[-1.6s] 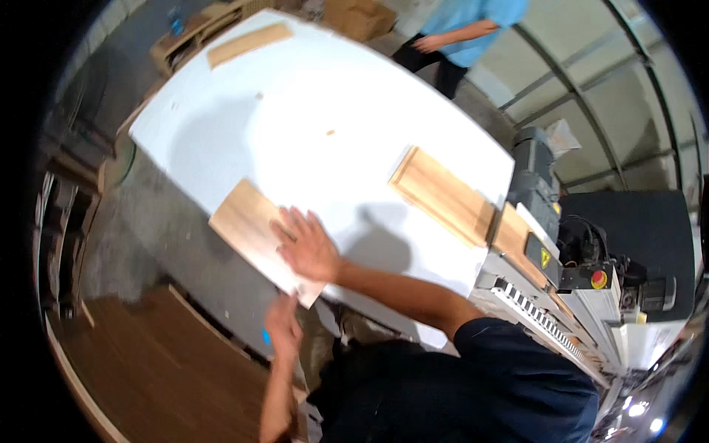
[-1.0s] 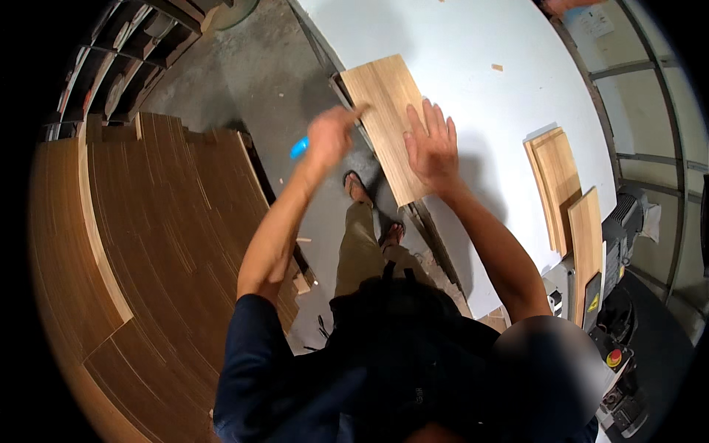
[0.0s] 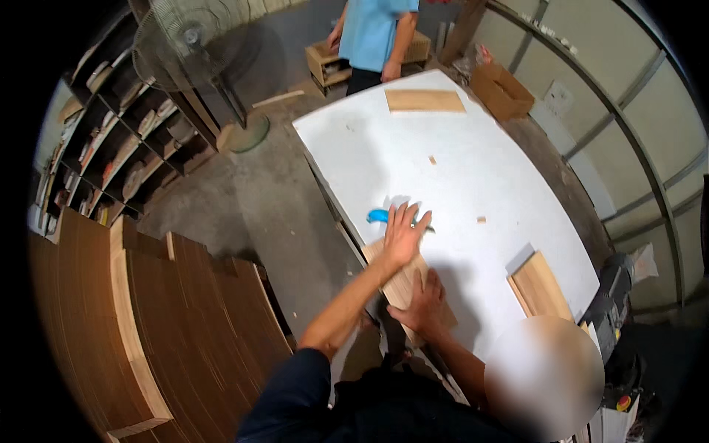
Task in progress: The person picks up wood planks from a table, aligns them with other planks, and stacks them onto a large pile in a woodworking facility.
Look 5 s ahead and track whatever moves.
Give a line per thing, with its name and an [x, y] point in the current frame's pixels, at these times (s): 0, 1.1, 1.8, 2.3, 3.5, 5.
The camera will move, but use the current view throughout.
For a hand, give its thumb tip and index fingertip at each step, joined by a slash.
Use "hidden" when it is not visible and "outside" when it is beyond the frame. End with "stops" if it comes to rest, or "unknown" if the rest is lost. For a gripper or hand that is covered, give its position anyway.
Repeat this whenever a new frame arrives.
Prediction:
light wood plank: [408, 288] [149, 412] hidden hidden hidden outside
left hand: [414, 233]/[427, 214] outside unknown
right hand: [390, 309]/[419, 271] [209, 371]/[167, 340] [131, 442]/[112, 427] [126, 432]/[110, 420] [122, 420]/[106, 412] outside

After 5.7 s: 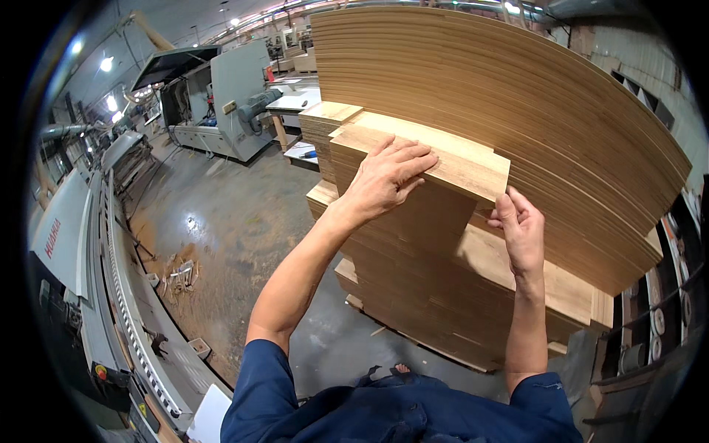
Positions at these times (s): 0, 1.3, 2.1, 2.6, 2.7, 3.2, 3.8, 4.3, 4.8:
light wood plank: [427, 162] [392, 144] hidden hidden hidden hidden hidden hidden hidden
left hand: [422, 184]/[437, 159] [315, 195]/[306, 181] outside outside outside outside outside outside outside
right hand: [497, 198]/[500, 186] [452, 212]/[476, 179] [259, 384]/[250, 378] [207, 442]/[197, 430] outside/[195, 434] outside/[206, 438] outside outside/[214, 439] outside/[229, 440]

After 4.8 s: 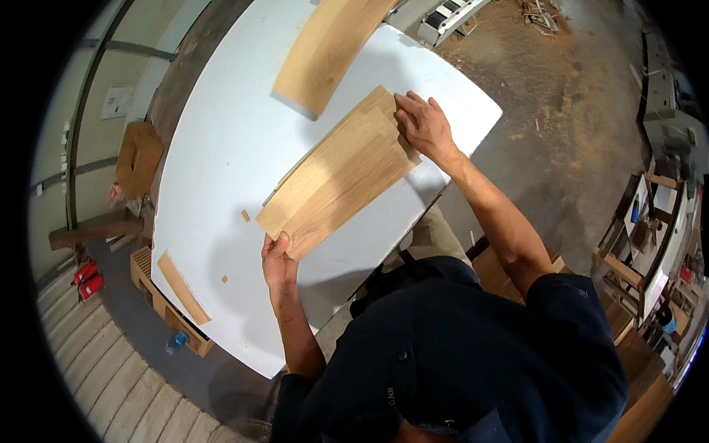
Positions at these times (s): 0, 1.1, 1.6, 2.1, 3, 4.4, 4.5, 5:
bundle of wood planks: [338, 177] [333, 187] [334, 184] [329, 185] [341, 173] [356, 162] [352, 170] [350, 164]
left hand: [284, 235]/[280, 218] [285, 247]/[278, 230] [286, 247]/[278, 230] [282, 247]/[275, 233] [300, 229]/[289, 218] [323, 242]/[297, 189] [327, 244]/[304, 190] [307, 204]/[300, 192]
right hand: [389, 119]/[397, 101] [384, 126]/[401, 118] [408, 124]/[409, 121] [389, 118]/[402, 118] [378, 76]/[393, 69] [313, 198]/[304, 149] [326, 151]/[328, 103] [383, 122]/[410, 136]

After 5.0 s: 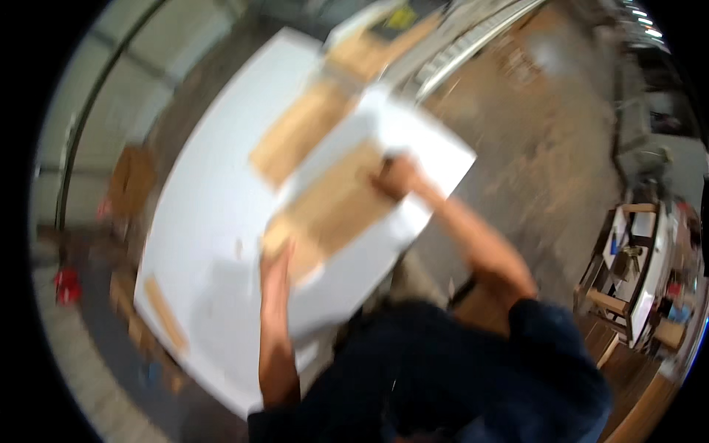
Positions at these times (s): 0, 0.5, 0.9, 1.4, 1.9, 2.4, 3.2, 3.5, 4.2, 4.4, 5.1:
bundle of wood planks: [330, 210] [320, 206] [322, 210] [321, 214] [341, 217] [511, 303] [638, 402] [630, 408] [634, 411] stops
left hand: [291, 247]/[284, 236] [281, 244]/[254, 222] [285, 248]/[253, 225] [276, 249]/[259, 226] [280, 238]/[263, 211] [461, 256]/[481, 230] unknown
right hand: [360, 171]/[384, 184] [373, 211]/[383, 172] [369, 220]/[386, 169] [375, 224]/[377, 165] [383, 244]/[405, 192] [512, 377]/[549, 362] outside outside outside outside outside

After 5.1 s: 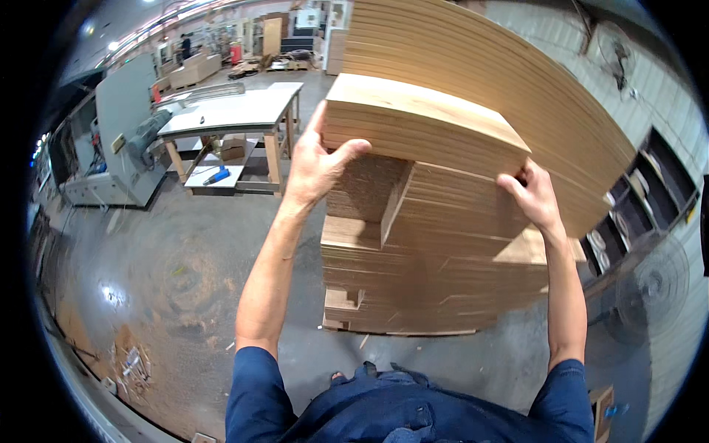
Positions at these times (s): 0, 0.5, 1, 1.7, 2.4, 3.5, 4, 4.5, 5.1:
left hand: [372, 146]/[345, 107] [475, 164]/[455, 99] [488, 158]/[467, 95] [474, 167]/[438, 125] outside outside outside outside outside
right hand: [499, 178]/[506, 168] [482, 175]/[492, 163] [475, 186]/[507, 151] [469, 302]/[468, 281] [376, 388]/[361, 385] outside outside outside outside

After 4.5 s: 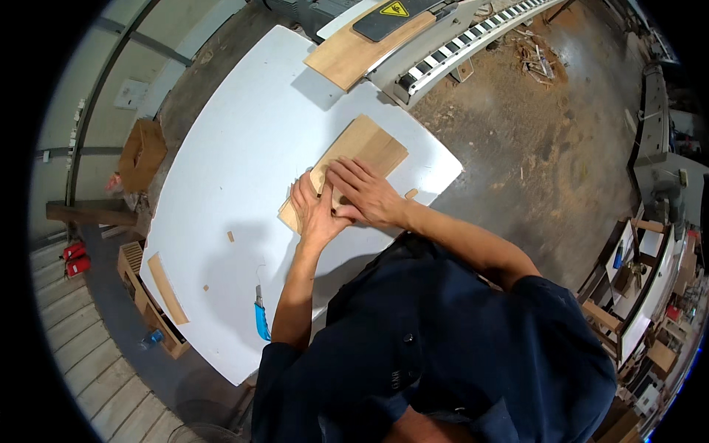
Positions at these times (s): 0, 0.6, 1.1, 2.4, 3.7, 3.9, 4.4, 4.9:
light wood plank: [357, 163] [338, 185] [338, 185] hidden hidden hidden hidden hidden
light wood plank: [357, 51] [357, 51] [359, 82] [335, 182] [344, 174] [341, 184] [341, 182] [338, 193]
left hand: [354, 214]/[330, 171] [349, 127]/[308, 91] [348, 132]/[318, 85] [303, 219]/[290, 208] [334, 242]/[302, 192] [335, 249]/[308, 201] [334, 241]/[307, 194] [335, 243]/[309, 198]
right hand: [338, 212]/[331, 173] [383, 147]/[388, 127] [403, 167]/[411, 143] [377, 135]/[381, 144] [328, 214]/[316, 183] [318, 208]/[307, 171] [368, 104]/[371, 86] [323, 150]/[324, 114]

